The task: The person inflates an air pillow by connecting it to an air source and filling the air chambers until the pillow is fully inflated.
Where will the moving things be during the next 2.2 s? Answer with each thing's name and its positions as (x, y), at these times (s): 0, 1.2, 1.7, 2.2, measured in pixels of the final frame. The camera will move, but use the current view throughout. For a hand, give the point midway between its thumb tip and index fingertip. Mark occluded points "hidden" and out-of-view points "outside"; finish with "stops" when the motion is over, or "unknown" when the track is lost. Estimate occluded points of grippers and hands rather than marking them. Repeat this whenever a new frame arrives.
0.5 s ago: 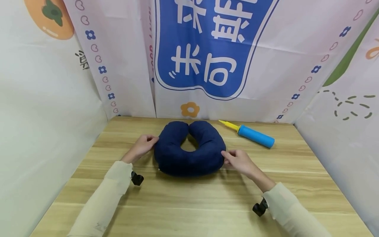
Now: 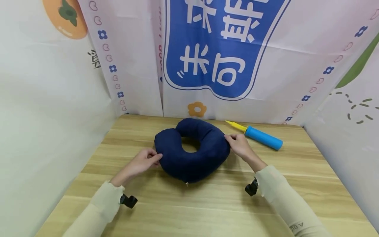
navy blue U-shaped neck pillow: (194, 156) (197, 156) (204, 153) hidden
left hand: (157, 157) (152, 145) (161, 170) unknown
right hand: (220, 136) (214, 159) (219, 137) unknown

